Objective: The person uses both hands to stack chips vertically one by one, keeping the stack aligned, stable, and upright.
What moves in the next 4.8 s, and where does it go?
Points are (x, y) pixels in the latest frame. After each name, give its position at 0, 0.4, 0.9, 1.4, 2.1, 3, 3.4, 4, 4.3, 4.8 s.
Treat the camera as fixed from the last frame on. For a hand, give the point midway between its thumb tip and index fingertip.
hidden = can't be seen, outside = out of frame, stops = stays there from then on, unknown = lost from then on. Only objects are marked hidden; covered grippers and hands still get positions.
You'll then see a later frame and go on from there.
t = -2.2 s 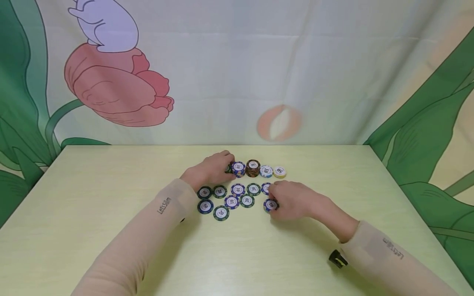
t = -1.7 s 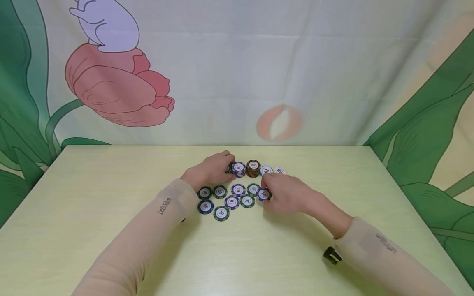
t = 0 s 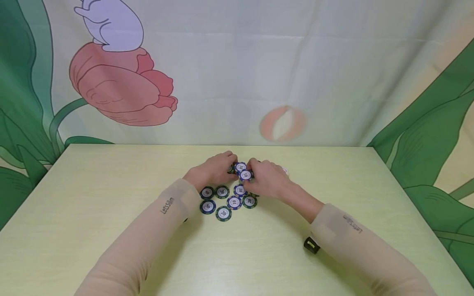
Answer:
purple poker chip: (246, 175) (244, 173) (243, 170) (241, 169) stops
right hand: (241, 175) (240, 172) (239, 169) (240, 169) (238, 168) (250, 177) (259, 185) (263, 187) (264, 188) (261, 185)

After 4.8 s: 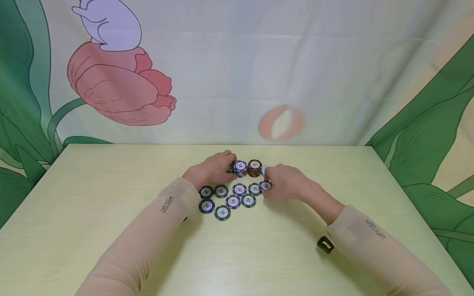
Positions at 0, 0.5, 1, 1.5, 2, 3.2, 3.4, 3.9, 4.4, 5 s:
purple poker chip: (266, 186) (254, 179) (245, 173) (243, 171) (242, 168) stops
right hand: (260, 184) (249, 179) (240, 172) (238, 170) (238, 168) (237, 167) (237, 167) (241, 174) (240, 183) (239, 185)

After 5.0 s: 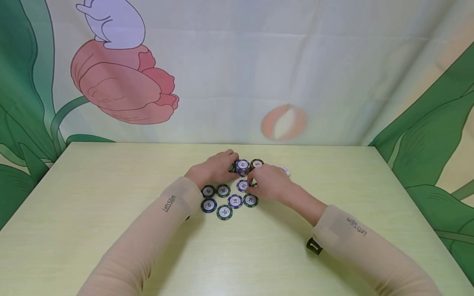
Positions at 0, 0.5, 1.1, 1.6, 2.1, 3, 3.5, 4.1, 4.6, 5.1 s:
purple poker chip: (243, 186) (244, 185) (245, 186) (245, 178) (245, 168) (244, 167) stops
right hand: (241, 185) (242, 186) (244, 187) (243, 178) (242, 170) (241, 168) (239, 169) (241, 168) (238, 188) (233, 198)

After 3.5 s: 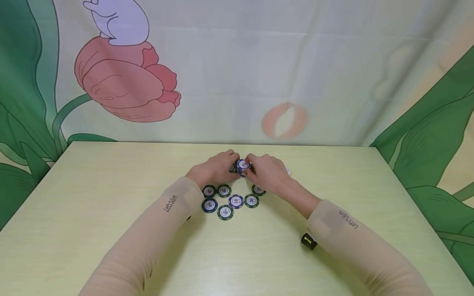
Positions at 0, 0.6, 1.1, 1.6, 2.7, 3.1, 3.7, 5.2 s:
purple poker chip: (236, 201) (236, 201) (236, 201) (236, 199) (242, 194) (246, 175) (248, 165) (245, 163)
right hand: (240, 165) (242, 165) (240, 184) (235, 194) (239, 189) (243, 173) (245, 164) (243, 162)

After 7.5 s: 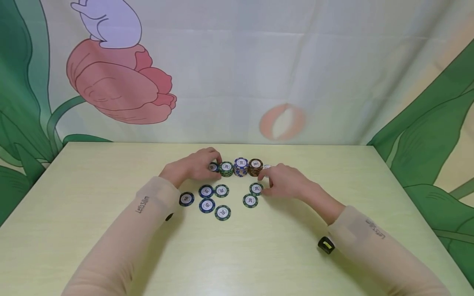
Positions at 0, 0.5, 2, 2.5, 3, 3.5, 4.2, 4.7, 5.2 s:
green poker chip: (256, 189) (256, 189) (240, 183) (231, 178) (229, 175) (227, 170) stops
right hand: (252, 183) (251, 185) (236, 179) (229, 176) (227, 174) (227, 171) (224, 169) stops

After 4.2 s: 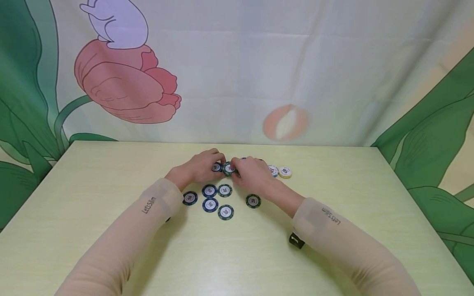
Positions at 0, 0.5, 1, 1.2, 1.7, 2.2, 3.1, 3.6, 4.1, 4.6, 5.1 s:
green poker chip: (253, 201) (253, 201) (253, 201) (253, 201) (253, 201) (253, 200) (248, 199) (246, 198) (239, 187) (235, 179) (232, 173)
right hand: (228, 169) (227, 167) (229, 167) (232, 168) (241, 185) (248, 196) (244, 194) (243, 194) (235, 184) (231, 175) (229, 172)

